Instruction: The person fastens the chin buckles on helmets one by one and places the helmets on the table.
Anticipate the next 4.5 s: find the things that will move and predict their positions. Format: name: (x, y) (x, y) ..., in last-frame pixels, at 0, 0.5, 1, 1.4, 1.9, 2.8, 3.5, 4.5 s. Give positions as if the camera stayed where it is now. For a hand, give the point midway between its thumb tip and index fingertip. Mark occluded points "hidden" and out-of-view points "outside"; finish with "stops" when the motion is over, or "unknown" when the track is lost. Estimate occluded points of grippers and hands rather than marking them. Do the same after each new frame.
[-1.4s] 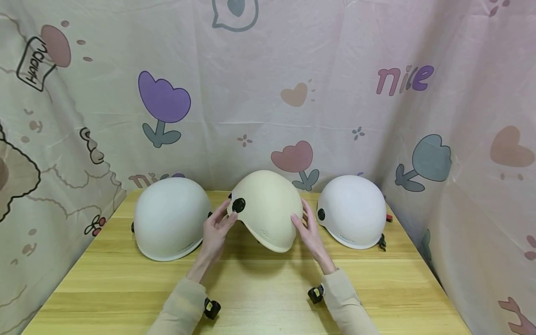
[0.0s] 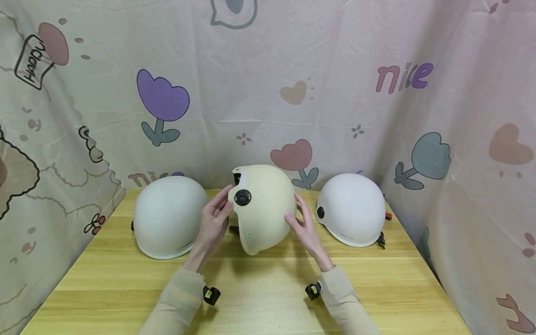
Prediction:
cream helmet: (264, 208) (265, 207) (255, 210) (254, 214) (252, 214) (261, 214) (264, 216) (266, 216)
left hand: (225, 194) (232, 197) (233, 204) (223, 204) (218, 205) (221, 206) (225, 212) (225, 214)
right hand: (285, 204) (284, 204) (283, 205) (276, 212) (279, 213) (291, 212) (292, 212) (285, 214)

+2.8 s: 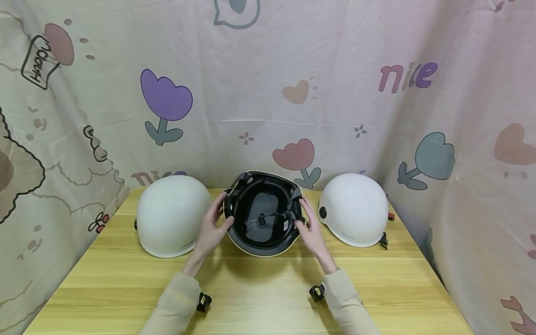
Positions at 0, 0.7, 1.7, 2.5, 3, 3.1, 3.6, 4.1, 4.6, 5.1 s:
right hand: (293, 212) (294, 212) (287, 213) (285, 212) (286, 217) (285, 217) (281, 223) (280, 213) (283, 220) (286, 219)

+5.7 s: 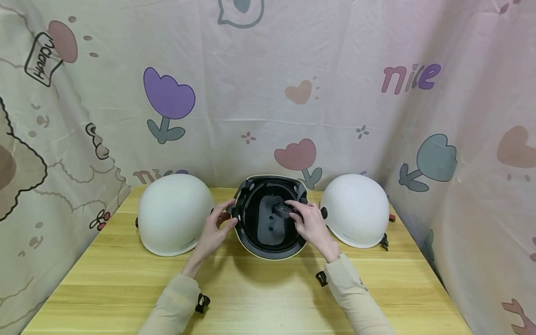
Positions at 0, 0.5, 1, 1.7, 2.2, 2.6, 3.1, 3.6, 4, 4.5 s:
left hand: (230, 211) (230, 212) (230, 212) (230, 212) (229, 212) (222, 206) (199, 202) (206, 195) (228, 196) (246, 212)

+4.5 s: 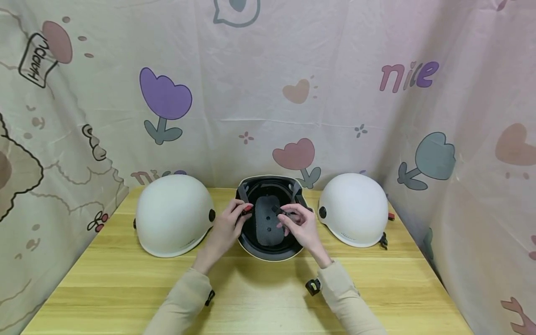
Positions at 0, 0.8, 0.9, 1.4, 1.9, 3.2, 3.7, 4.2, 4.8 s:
left hand: (244, 212) (251, 225) (252, 225) (253, 216) (251, 217) (251, 219) stops

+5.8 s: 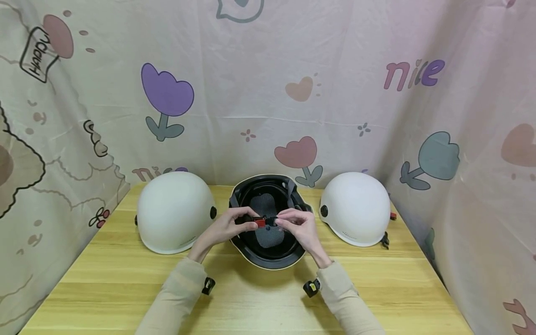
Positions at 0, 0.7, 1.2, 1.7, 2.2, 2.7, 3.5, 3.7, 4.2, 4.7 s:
left hand: (253, 227) (254, 229) (252, 226) (254, 221) (249, 219) (235, 213) (231, 211) (228, 210) stops
right hand: (271, 223) (266, 226) (267, 224) (268, 222) (270, 220) (281, 217) (286, 212) (290, 210) (296, 208) (298, 206)

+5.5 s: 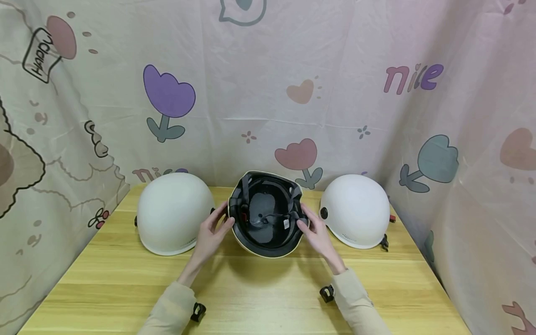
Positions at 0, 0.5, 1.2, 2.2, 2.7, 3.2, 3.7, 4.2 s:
left hand: (224, 212) (225, 211) (223, 212) (229, 212) (232, 212) (236, 210) stops
right hand: (295, 214) (294, 219) (292, 223) (292, 224) (294, 222) (289, 217) (280, 210) (268, 206)

